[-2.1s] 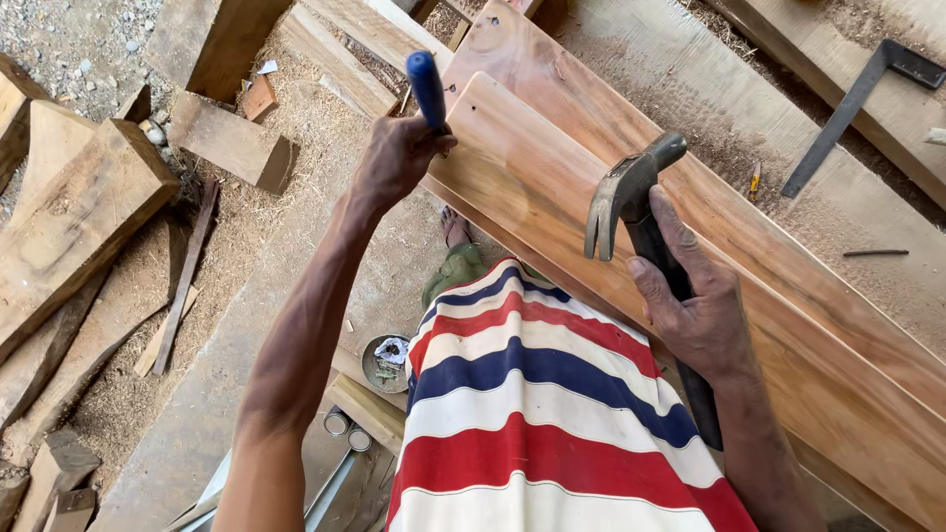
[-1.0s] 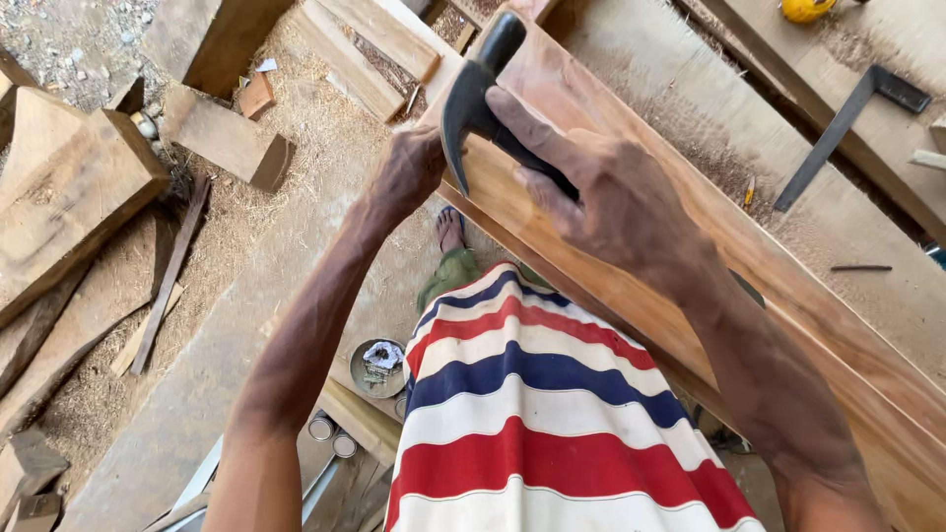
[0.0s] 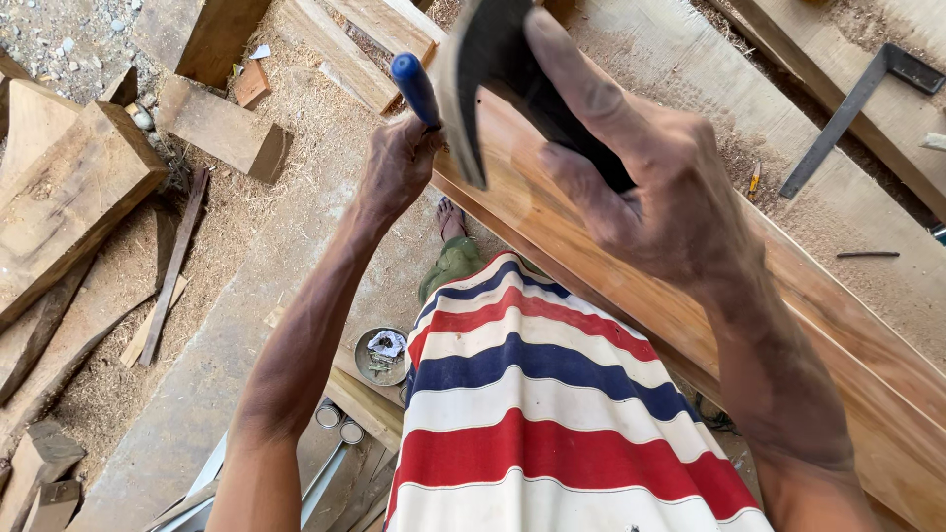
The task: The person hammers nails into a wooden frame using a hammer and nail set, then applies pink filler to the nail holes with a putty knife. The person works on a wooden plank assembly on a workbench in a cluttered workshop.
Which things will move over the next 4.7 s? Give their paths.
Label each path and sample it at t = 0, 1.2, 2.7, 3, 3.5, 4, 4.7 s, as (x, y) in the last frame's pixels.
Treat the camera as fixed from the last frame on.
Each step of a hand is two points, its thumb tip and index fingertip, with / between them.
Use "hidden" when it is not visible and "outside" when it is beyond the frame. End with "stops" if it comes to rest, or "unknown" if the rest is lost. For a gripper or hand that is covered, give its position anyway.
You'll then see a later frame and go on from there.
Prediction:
claw hammer with black handle: (569, 130) (483, 134) (704, 233) (671, 210) (486, 56) (569, 107) (672, 235)
blue-handled nail set tool: (421, 98) (367, 132) (384, 39) (404, 57) (442, 71) (481, 58) (489, 56)
left hand: (445, 131)/(437, 142) (435, 146)/(433, 151) (437, 77)/(438, 78) (455, 89)/(455, 90) (473, 103)/(470, 99) (496, 104)/(498, 110) (490, 111)/(490, 121)
right hand: (528, 154)/(544, 40) (480, 172)/(446, 65) (677, 246)/(711, 167) (639, 218)/(668, 136) (512, 99)/outside (557, 138)/(559, 35) (647, 251)/(678, 180)

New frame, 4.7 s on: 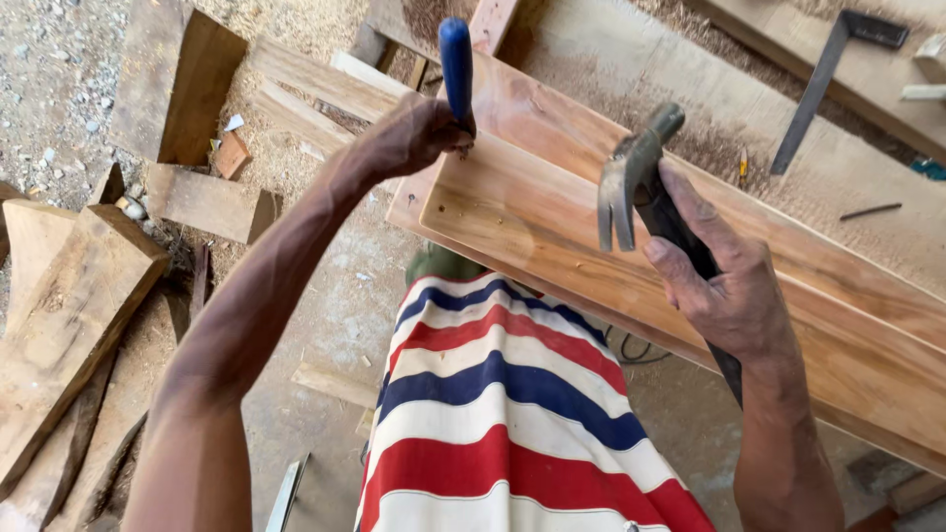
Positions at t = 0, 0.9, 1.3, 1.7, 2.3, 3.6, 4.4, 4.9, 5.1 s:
claw hammer with black handle: (673, 229) (591, 165) (573, 179) (625, 220) (600, 137) (605, 309) (571, 339) (560, 303) (544, 285)
blue-handled nail set tool: (458, 81) (506, 151) (473, 127) (438, 102) (436, 113) (524, 151) (541, 196) (525, 210) (516, 204)
left hand: (469, 133)/(471, 143) (500, 166)/(513, 165) (497, 169)/(507, 162) (469, 144)/(470, 146) (458, 150)/(462, 147) (489, 172)/(481, 173) (494, 186)/(502, 188) (487, 200)/(504, 205) (485, 202)/(501, 200)
right hand: (651, 249)/(668, 174) (590, 197)/(589, 113) (568, 212)/(576, 126) (595, 227)/(631, 148) (561, 159)/(599, 37) (580, 310)/(630, 265) (548, 335)/(621, 307) (540, 304)/(606, 273) (526, 291)/(584, 251)

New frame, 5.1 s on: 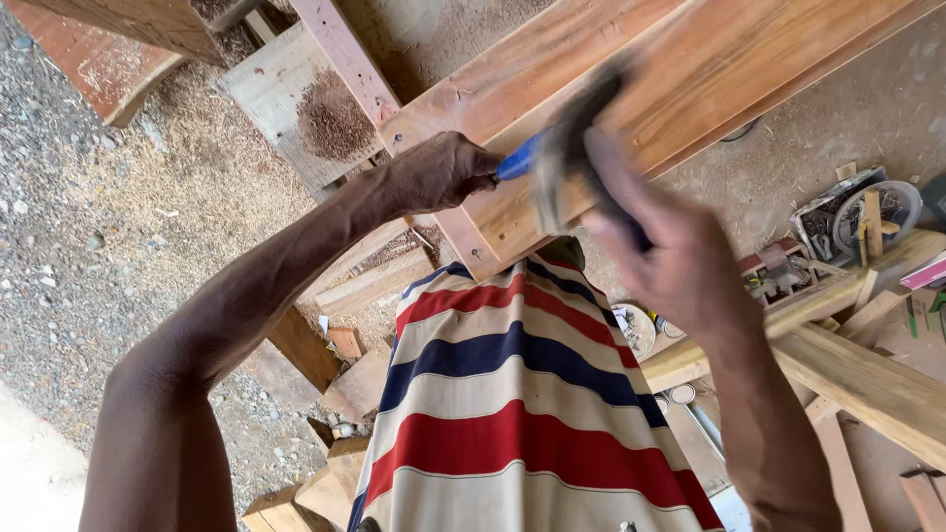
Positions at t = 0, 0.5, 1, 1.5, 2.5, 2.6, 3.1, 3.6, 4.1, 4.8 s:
claw hammer with black handle: (609, 199) (682, 237) (688, 249) (688, 248) (625, 249) (622, 249) (661, 310) (621, 351) (534, 345) (592, 341)
blue-handled nail set tool: (514, 163) (448, 124) (532, 163) (539, 164) (540, 179) (539, 183) (458, 289) (458, 286) (462, 258) (362, 213)
left hand: (494, 190)/(502, 174) (466, 168)/(471, 178) (500, 186)/(506, 178) (507, 193)/(517, 175) (515, 200)/(515, 187) (520, 188)/(515, 172) (473, 285)/(475, 244) (474, 277)/(474, 238) (480, 267)/(476, 230) (395, 159)/(393, 156)
right hand: (602, 220)/(605, 141) (651, 244)/(687, 161) (661, 256)/(691, 178) (661, 256)/(688, 178) (617, 276)/(650, 212) (608, 272)/(634, 204) (646, 323)/(676, 256) (603, 364)/(622, 291) (523, 383)/(481, 344) (586, 367)/(552, 325)

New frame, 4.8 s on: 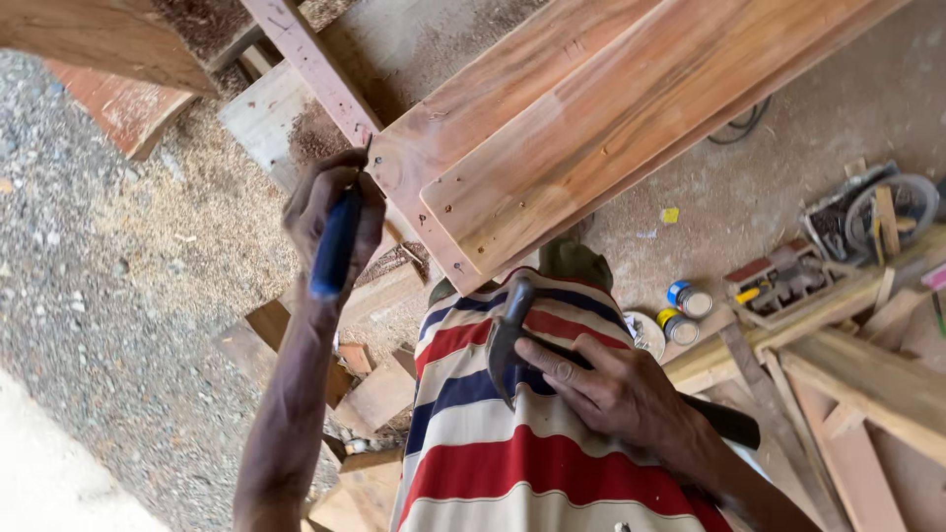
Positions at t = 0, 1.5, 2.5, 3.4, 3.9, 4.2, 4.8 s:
claw hammer with black handle: (562, 359) (572, 202) (564, 184) (842, 287) (860, 249) outside outside
blue-handled nail set tool: (340, 233) (389, 207) (481, 217) (711, 63) outside outside hidden
left hand: (372, 182)/(370, 180) (430, 202)/(429, 203) (494, 260)/(483, 240) (726, 122)/(725, 136) outside/(922, 12) outside outside
right hand: (558, 384)/(522, 343) (567, 226)/(530, 152) (577, 206)/(537, 142) (836, 285)/(857, 268) (844, 251)/(850, 250) outside outside

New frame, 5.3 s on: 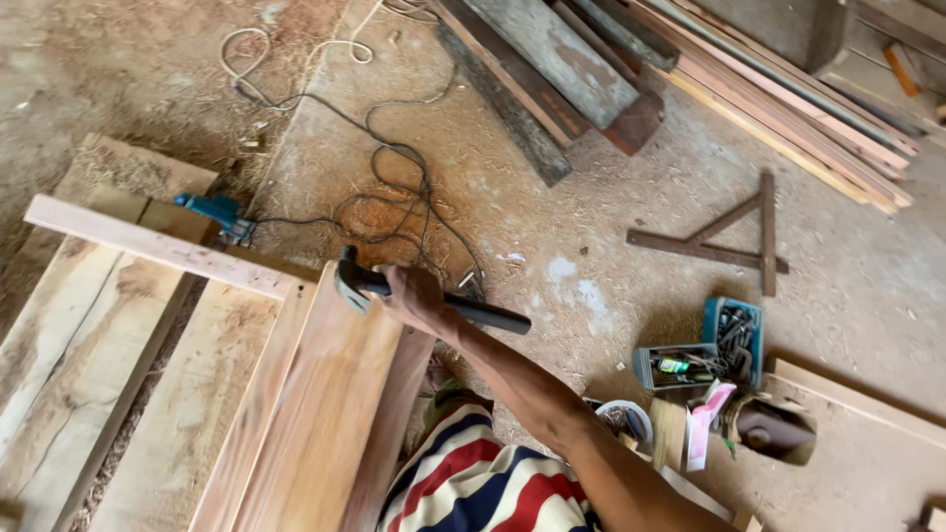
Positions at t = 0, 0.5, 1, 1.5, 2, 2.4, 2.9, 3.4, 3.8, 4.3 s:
claw hammer with black handle: (377, 284) (370, 386) (368, 346) (307, 370) (225, 425) (253, 438) (273, 411) (343, 362) (267, 506) (292, 430)
blue-handled nail set tool: hidden hidden outside (255, 468) (292, 444) (270, 449) (240, 455) (289, 496) (308, 476) (308, 472)
left hand: (237, 514)/(244, 504) (234, 481)/(242, 472) (282, 480)/(289, 470) (292, 432)/(300, 429) (310, 431)/(313, 433) (311, 433)/(296, 426) (308, 437)/(309, 424) (313, 445)/(311, 442) (344, 454)/(334, 446) (314, 452)/(313, 453)
right hand: (383, 289)/(383, 273) (371, 392)/(369, 376) (352, 371)/(325, 343) (314, 386)/(251, 361) (260, 455)/(179, 463) (273, 479)/(189, 495) (298, 424)/(240, 418) (355, 382)/(310, 354) (284, 529)/outside (318, 443)/(242, 437)

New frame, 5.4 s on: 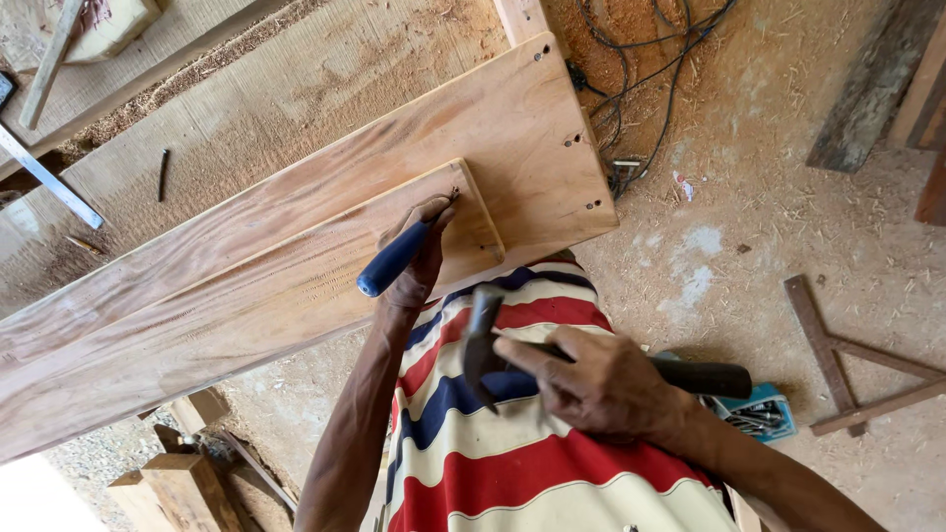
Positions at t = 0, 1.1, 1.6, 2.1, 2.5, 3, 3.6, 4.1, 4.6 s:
claw hammer with black handle: (547, 358) (599, 336) (641, 379) (635, 405) (557, 301) (625, 369) (602, 328) (565, 239) (624, 240)
blue-handled nail set tool: (402, 251) (354, 181) (513, 140) (517, 160) (515, 178) (438, 135) (459, 153) (452, 302) (379, 199)
left hand: (447, 214)/(443, 202) (431, 180)/(438, 175) (491, 183)/(488, 175) (497, 196)/(495, 185) (498, 202)/(516, 187) (475, 176)/(471, 177) (477, 183)/(477, 186) (465, 299)/(477, 283) (443, 195)/(447, 198)
right hand: (541, 384)/(506, 342) (588, 357)/(596, 301) (615, 384)/(670, 333) (617, 397)/(677, 369) (538, 307)/(567, 256) (596, 373)/(650, 311) (580, 338)/(617, 279) (562, 263)/(556, 190) (606, 259)/(608, 178)

